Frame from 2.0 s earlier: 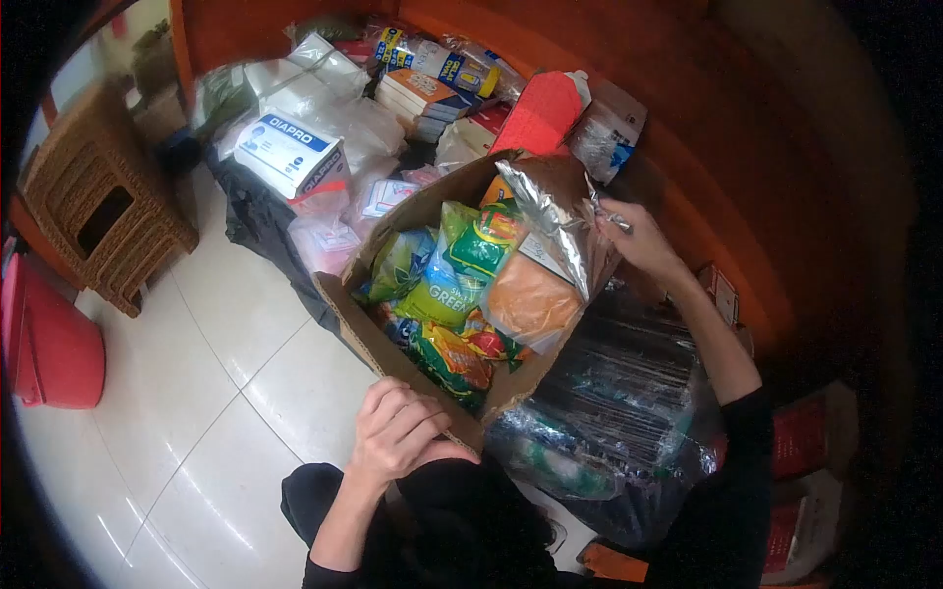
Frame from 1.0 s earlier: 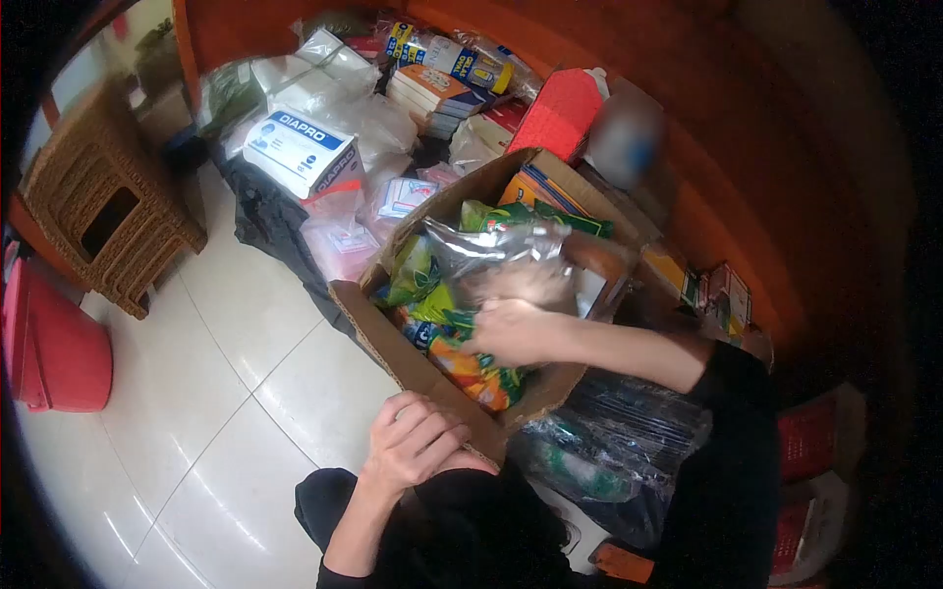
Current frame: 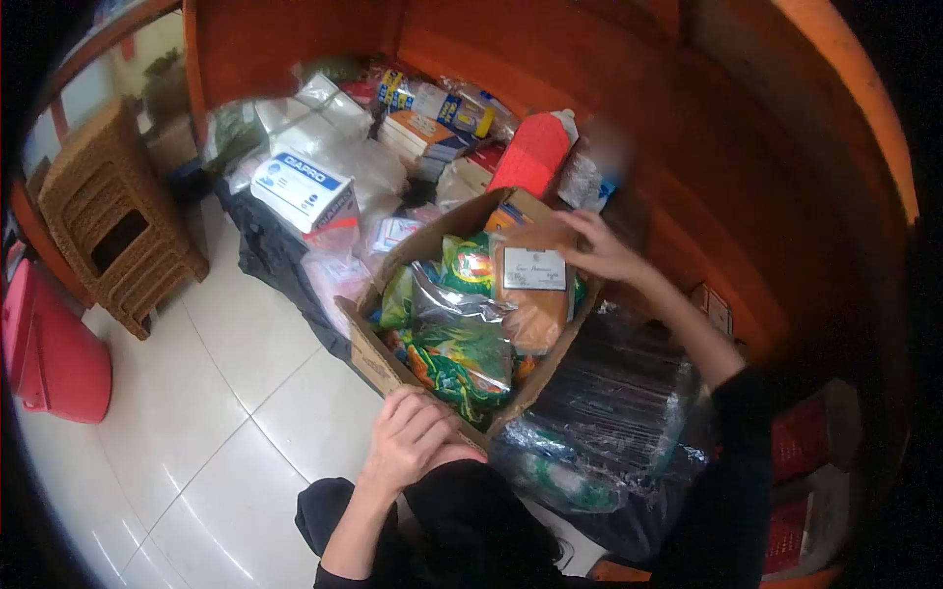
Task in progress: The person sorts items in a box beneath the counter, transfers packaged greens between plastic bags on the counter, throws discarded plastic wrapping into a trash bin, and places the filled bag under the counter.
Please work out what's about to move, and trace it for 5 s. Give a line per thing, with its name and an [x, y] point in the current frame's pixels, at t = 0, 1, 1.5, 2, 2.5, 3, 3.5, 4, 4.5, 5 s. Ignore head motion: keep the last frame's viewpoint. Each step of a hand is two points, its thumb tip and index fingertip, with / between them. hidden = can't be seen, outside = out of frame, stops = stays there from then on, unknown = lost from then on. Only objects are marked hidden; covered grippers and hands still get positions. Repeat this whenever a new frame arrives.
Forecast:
silver foil pouch of orange powder: [519, 292] [422, 361] stops
green packet with orange print: [470, 262] [493, 346] [481, 354] [472, 343] [476, 337] stops
clear pack of black straws: [619, 398] [619, 398] [619, 398] [619, 398] [631, 407] [646, 398] [476, 277] [483, 291] stops
stack of black and clear plastic packs: hidden hidden hidden hidden hidden hidden [686, 401] [655, 414] [657, 380] [599, 156]
left hand: [473, 457]/[454, 425] [481, 453]/[461, 427] [489, 438]/[457, 420] [492, 431]/[464, 411] [481, 444]/[458, 431] [487, 443]/[463, 424] stops
right hand: [561, 252]/[560, 214] [457, 293]/[459, 296] [473, 325]/[469, 305] [477, 334]/[458, 295] [706, 382]/[711, 379] [707, 397]/[710, 378] [534, 280]/[546, 280] [677, 399]/[689, 391] [671, 400]/[664, 394] [597, 212]/[591, 167]

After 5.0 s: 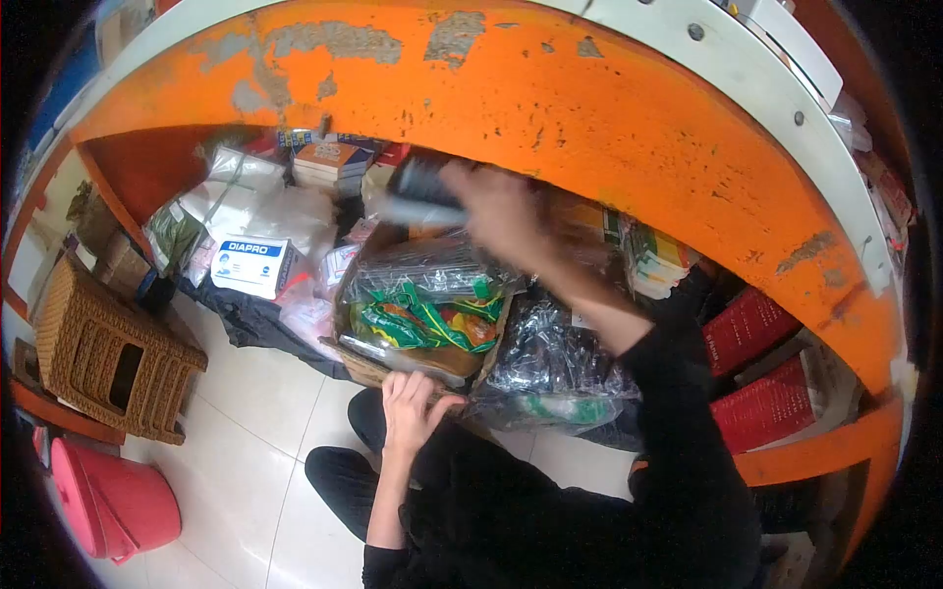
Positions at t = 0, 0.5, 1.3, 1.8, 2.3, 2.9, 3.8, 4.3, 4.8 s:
stack of black and clear plastic packs: [430, 194] [422, 253] [381, 259] [391, 249] [393, 251] hidden hidden hidden hidden
left hand: [461, 400]/[433, 393] [459, 402]/[438, 393] [356, 502]/[324, 511] [298, 484]/[272, 492] [234, 459]/[214, 436] [240, 534]/[231, 503] outside unknown
right hand: [470, 205]/[453, 172] [448, 272]/[408, 244] [445, 293]/[419, 249] [448, 298]/[428, 252] [445, 296]/[427, 256] [436, 419]/[454, 322] unknown

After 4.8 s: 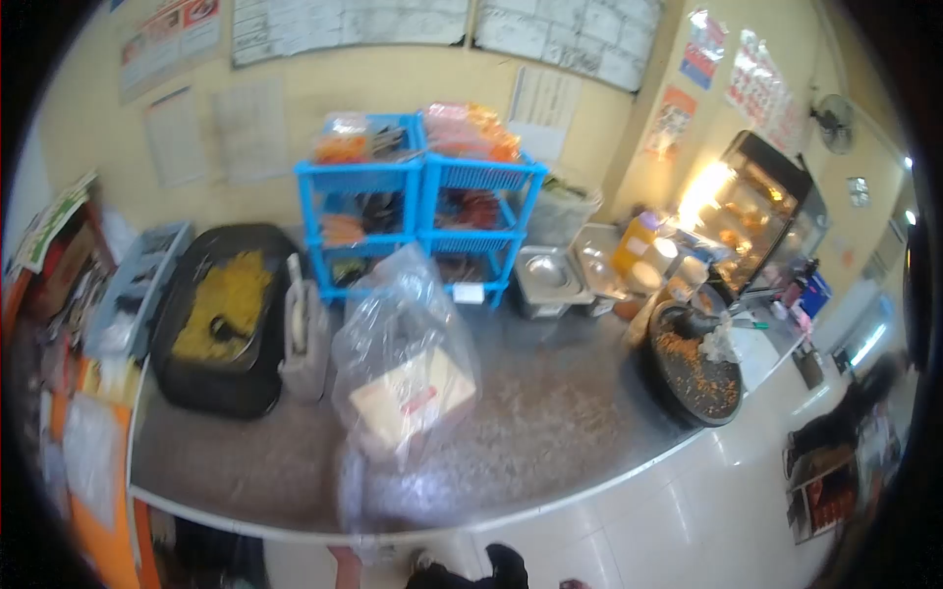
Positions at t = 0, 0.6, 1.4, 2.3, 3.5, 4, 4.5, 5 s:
clear labeled bag of greens: hidden outside hidden [109, 473] [139, 469] [151, 476] stops
crumpled scrap of clear plastic: hidden hidden hidden [48, 403] [96, 382] [51, 432] hidden hidden
right hand: [560, 585]/[559, 583] [509, 553]/[502, 549] unknown

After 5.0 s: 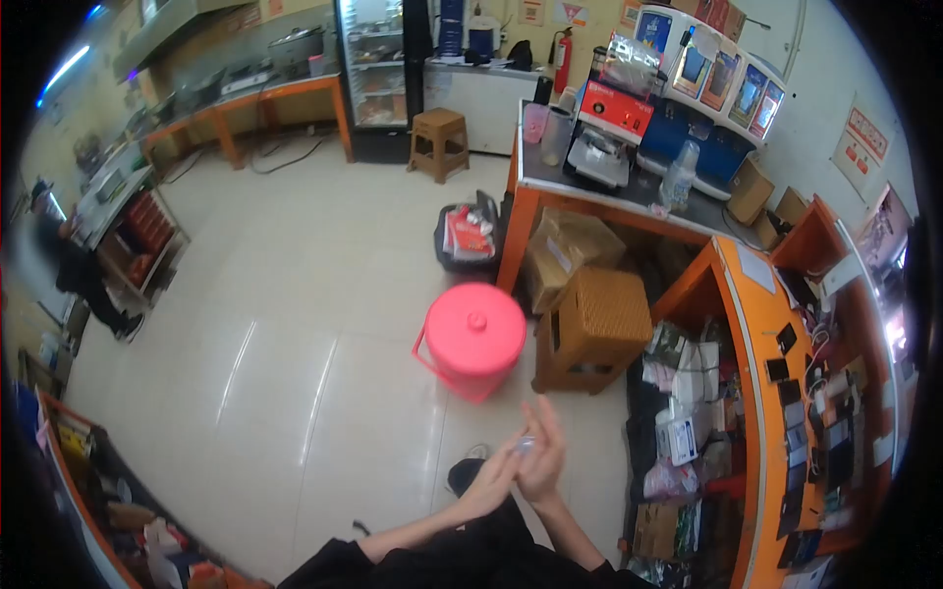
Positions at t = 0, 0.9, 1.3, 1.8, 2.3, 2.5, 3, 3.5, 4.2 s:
crumpled scrap of clear plastic: [525, 445] [473, 211] hidden hidden hidden hidden hidden hidden hidden
left hand: [523, 459]/[521, 427] [471, 209]/[471, 220] [459, 187]/[456, 178] [633, 359]/[640, 353] unknown
right hand: [532, 434]/[548, 404] [421, 449]/[431, 457] [321, 499]/[325, 513] outside unknown

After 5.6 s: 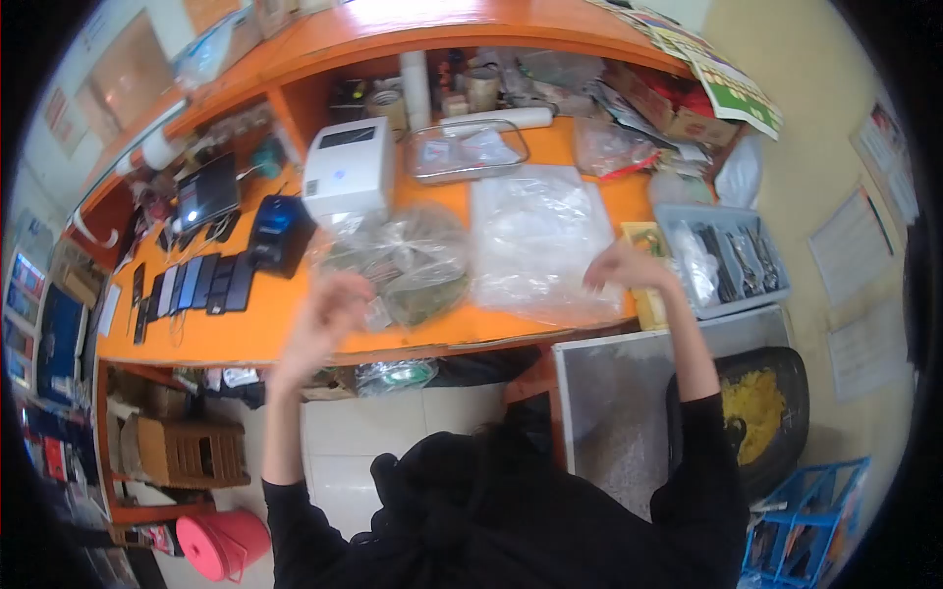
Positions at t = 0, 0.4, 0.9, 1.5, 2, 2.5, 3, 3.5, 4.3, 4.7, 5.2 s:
large empty clear plastic bag: [542, 247] [547, 234] [541, 242] [529, 237] [540, 242] [608, 301] [630, 443] [634, 455] [584, 486] [546, 498] [526, 480]
left hand: [368, 316]/[367, 285] [547, 282]/[551, 266] [547, 303]/[543, 300] [547, 291]/[545, 288] [550, 284]/[545, 278] [540, 286]/[535, 285] [549, 361]/[559, 348] [602, 383]/[595, 368] [501, 491]/[509, 490] [481, 504]/[492, 501] [464, 502]/[475, 493]
right hand: [592, 278]/[588, 282] [579, 288]/[578, 259] [557, 307]/[558, 301] [555, 294]/[555, 293] [562, 283]/[563, 283] [751, 475]/[758, 463] [678, 508]/[678, 516] [680, 536]/[685, 526] [498, 512]/[515, 509] [478, 528]/[501, 516] [485, 532]/[485, 522]

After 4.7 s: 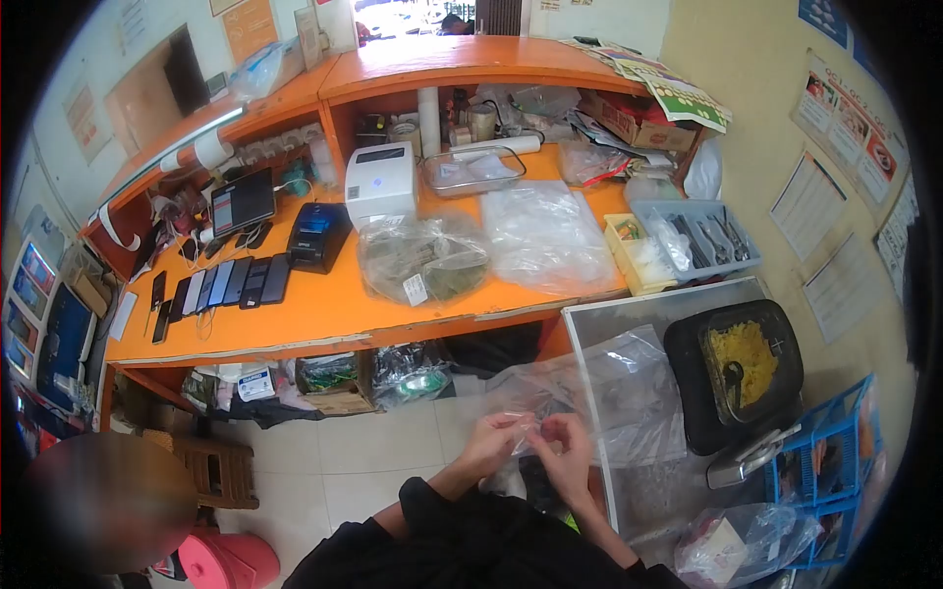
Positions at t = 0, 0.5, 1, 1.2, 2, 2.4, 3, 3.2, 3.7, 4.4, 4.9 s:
large empty clear plastic bag: [582, 401] [563, 390] [585, 400] [594, 400] [544, 418] [541, 406] [503, 402] [531, 386] [555, 375] [548, 406] [568, 284]
left hand: [527, 418]/[535, 419] [512, 419]/[519, 414] [505, 437]/[509, 443] [506, 440]/[508, 447] [458, 403]/[445, 412] [440, 387]/[428, 410] [411, 359]/[410, 360] [421, 372]/[396, 359] [483, 394]/[505, 373] [412, 390]/[423, 337] [459, 319]/[461, 286]
right hand: [528, 437]/[547, 422] [533, 451]/[533, 436] [509, 459]/[524, 452] [511, 460]/[525, 454] [582, 459]/[583, 456] [634, 409]/[633, 403] [603, 419]/[604, 406] [641, 381]/[638, 379] [667, 348]/[671, 334] [677, 389]/[683, 352] [673, 272]/[678, 274]

